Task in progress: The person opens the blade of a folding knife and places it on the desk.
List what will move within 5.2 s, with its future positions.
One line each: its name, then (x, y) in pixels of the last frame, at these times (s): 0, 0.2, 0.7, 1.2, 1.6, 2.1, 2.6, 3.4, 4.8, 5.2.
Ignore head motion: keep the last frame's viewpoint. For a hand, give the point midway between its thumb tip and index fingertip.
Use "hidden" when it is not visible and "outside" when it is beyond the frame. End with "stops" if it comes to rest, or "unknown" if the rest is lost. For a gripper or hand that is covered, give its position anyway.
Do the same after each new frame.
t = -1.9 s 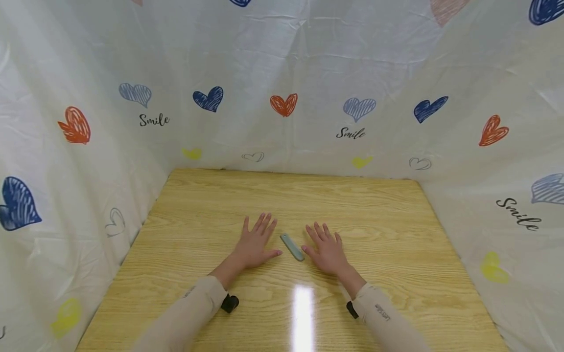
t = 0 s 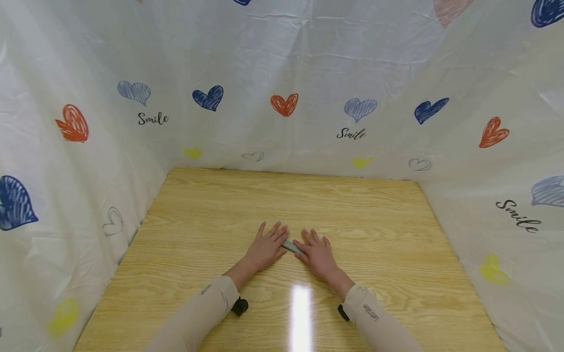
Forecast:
gray-green folding knife: (293, 247) (293, 247) (292, 244) (293, 239) (292, 237) (291, 236) (290, 235) (289, 237) (287, 243) (288, 247)

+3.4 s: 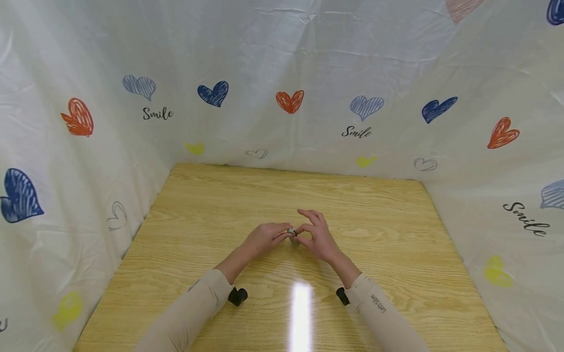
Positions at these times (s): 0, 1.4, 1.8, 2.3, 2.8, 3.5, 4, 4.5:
gray-green folding knife: (293, 236) (291, 241) (291, 245) (292, 244) (290, 239) (291, 223) (291, 217) (291, 216)
left hand: (289, 235) (287, 235) (286, 235) (284, 235) (276, 229) (262, 220) (252, 211) (252, 213)
right hand: (293, 239) (293, 242) (294, 243) (294, 242) (304, 235) (314, 223) stops

